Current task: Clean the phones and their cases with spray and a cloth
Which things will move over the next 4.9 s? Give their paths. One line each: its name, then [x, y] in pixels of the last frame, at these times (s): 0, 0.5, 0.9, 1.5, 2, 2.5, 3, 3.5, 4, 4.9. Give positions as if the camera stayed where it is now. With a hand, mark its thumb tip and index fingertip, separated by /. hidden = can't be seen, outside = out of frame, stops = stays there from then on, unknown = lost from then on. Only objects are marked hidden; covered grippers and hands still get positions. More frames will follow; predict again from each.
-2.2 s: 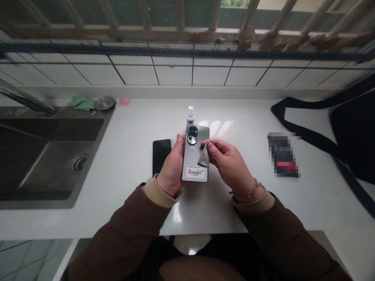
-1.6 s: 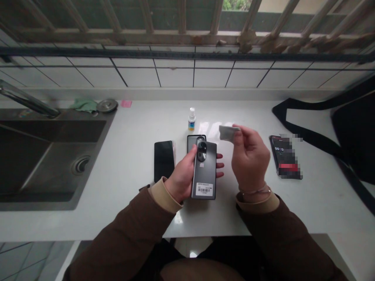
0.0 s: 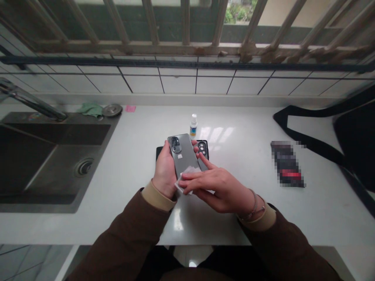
silver-grey smartphone: [185, 159] [184, 160] [188, 163] [186, 164] [207, 160] [220, 154] [215, 158] [211, 161] [210, 159] [201, 143]
small grey cleaning cloth: [187, 180] [232, 143] [213, 131] stops
black phone case: [203, 155] [203, 155] [203, 155] [203, 155] [201, 158] [200, 161] [198, 163] [202, 169] [210, 161] [201, 145]
left hand: [169, 141]/[193, 141] [169, 136]/[190, 137] [174, 137]/[195, 141] [175, 135]/[190, 143] [204, 148]/[203, 138] [196, 157]/[193, 150] [190, 159]/[189, 145] [204, 158]/[199, 148] [205, 156]/[203, 149] [195, 144]/[192, 138]
right hand: [195, 191]/[179, 194] [232, 137]/[226, 136] [215, 122]/[211, 126] [211, 132]/[207, 134] [216, 140]/[197, 143] [225, 138]/[211, 141] unknown

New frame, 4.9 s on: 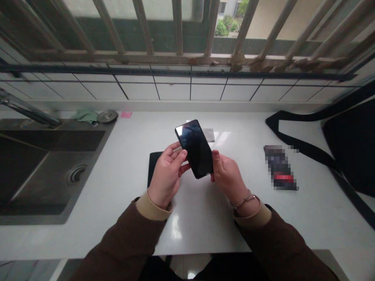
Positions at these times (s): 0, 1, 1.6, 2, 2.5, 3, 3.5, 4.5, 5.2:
silver-grey smartphone: [195, 149] [202, 182] [200, 170] [208, 160] [211, 163] [212, 165] [210, 175] stops
black phone case: [195, 151] [203, 182] [200, 171] [208, 160] [211, 163] [212, 166] [210, 164] [210, 164] hidden
pink smartphone with black screen: [154, 167] [154, 167] [154, 167] [154, 167] [157, 158] [174, 159] [193, 162] [189, 165] [190, 157]
clear phone case: [170, 157] [170, 157] hidden hidden hidden [183, 151] [197, 151] [183, 154] [186, 151]
left hand: [189, 150]/[186, 144] [196, 154]/[197, 167] [184, 149]/[191, 157] [185, 153]/[178, 142] [171, 160]/[165, 145] [182, 158]/[178, 147] [202, 167]/[198, 150] [178, 145]/[176, 147] [174, 144]/[173, 147]
right hand: [214, 150]/[210, 174] [209, 152]/[212, 169] [206, 154]/[203, 169] [213, 150]/[213, 163] [216, 153]/[217, 162] [218, 156]/[224, 163] [201, 161]/[198, 160] [198, 164]/[197, 178] [206, 158]/[202, 173]

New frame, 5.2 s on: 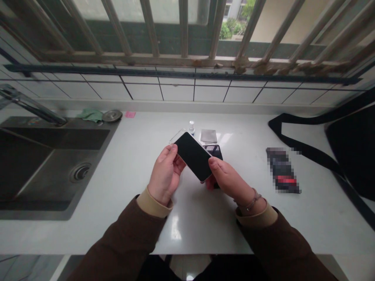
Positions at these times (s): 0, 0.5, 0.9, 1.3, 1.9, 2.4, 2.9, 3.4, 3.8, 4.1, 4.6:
pink smartphone with black screen: [195, 157] [196, 155] [198, 153] [195, 155] [200, 153] [195, 152] [193, 153] [198, 158] [199, 162] [198, 166] [193, 158]
clear phone case: [188, 151] [189, 151] [192, 150] [189, 154] [193, 156] [189, 155] [190, 156] [199, 158] [201, 162] [199, 166] [194, 157]
left hand: [177, 144]/[176, 147] [179, 143]/[179, 147] [180, 143]/[184, 147] [176, 149]/[184, 137] [196, 161]/[182, 136] [188, 159]/[180, 136] [192, 165]/[185, 136] [178, 150]/[191, 137] [174, 140]/[183, 140] [178, 140]/[184, 145] [168, 139]/[174, 143]
right hand: [208, 159]/[203, 173] [219, 154]/[209, 182] [225, 150]/[214, 177] [220, 149]/[208, 168] [212, 153]/[210, 150] [201, 167]/[206, 150] [197, 174]/[205, 155] [229, 148]/[204, 164] [223, 154]/[218, 172] [217, 156]/[223, 176] [208, 160]/[207, 169]

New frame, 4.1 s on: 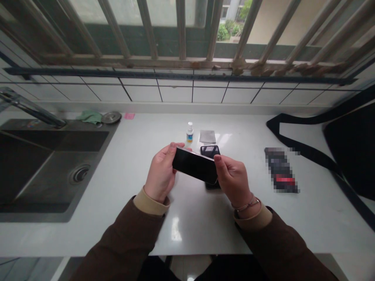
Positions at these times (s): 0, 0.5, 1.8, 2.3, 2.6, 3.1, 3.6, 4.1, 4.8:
pink smartphone with black screen: [196, 166] [191, 158] [181, 167] [181, 167] [179, 169] stops
clear phone case: [196, 166] [191, 158] [181, 168] [182, 168] [179, 170] stops
left hand: [177, 141]/[184, 146] [167, 140]/[173, 144] [188, 160]/[179, 143] [188, 161]/[182, 147] [189, 161]/[184, 149] [188, 158]/[186, 149] [197, 179]/[196, 191] [201, 184]/[199, 194] [179, 168]/[178, 178]
right hand: [216, 156]/[222, 176] [207, 161]/[206, 170] [202, 167]/[210, 150] [204, 167]/[208, 151] [204, 167]/[208, 152] [203, 168]/[208, 152] [206, 176]/[208, 188] [209, 183]/[213, 190] [209, 171]/[206, 178]

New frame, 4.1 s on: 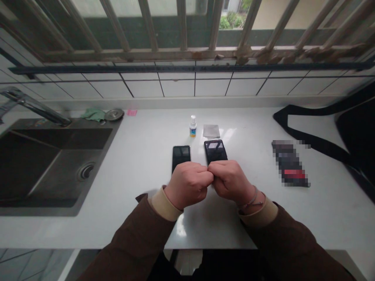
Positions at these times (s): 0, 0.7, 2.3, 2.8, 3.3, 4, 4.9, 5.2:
pink smartphone with black screen: [182, 160] [182, 160] [182, 160] [182, 160] [182, 160] [182, 160] [180, 167] [177, 167]
clear phone case: [182, 160] [182, 160] [182, 160] [182, 160] [182, 160] [182, 160] [179, 168] [176, 168]
left hand: [205, 178]/[203, 189] [182, 162]/[182, 173] [166, 165]/[155, 167] [171, 165]/[160, 168] [169, 161]/[166, 163] [171, 153]/[175, 157] [173, 145]/[173, 149] [165, 137]/[171, 147]
right hand: [214, 177]/[218, 184] [213, 165]/[210, 172] outside unknown

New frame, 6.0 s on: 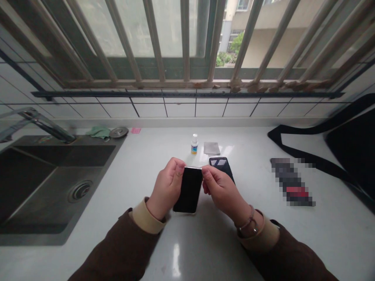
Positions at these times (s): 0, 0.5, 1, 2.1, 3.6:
pink smartphone with black screen: [187, 190] [196, 182] [204, 176] [203, 186] [201, 174]
clear phone case: [187, 190] [196, 182] [204, 176] [201, 185] [185, 157]
left hand: [183, 164]/[184, 173] [183, 164]/[209, 187] [195, 187]/[197, 182] [202, 196]/[197, 187] [176, 162]/[185, 167]
right hand: [202, 169]/[201, 184] [216, 163]/[207, 173] [225, 161]/[209, 174] [211, 183]/[208, 182] [207, 171]/[216, 152]

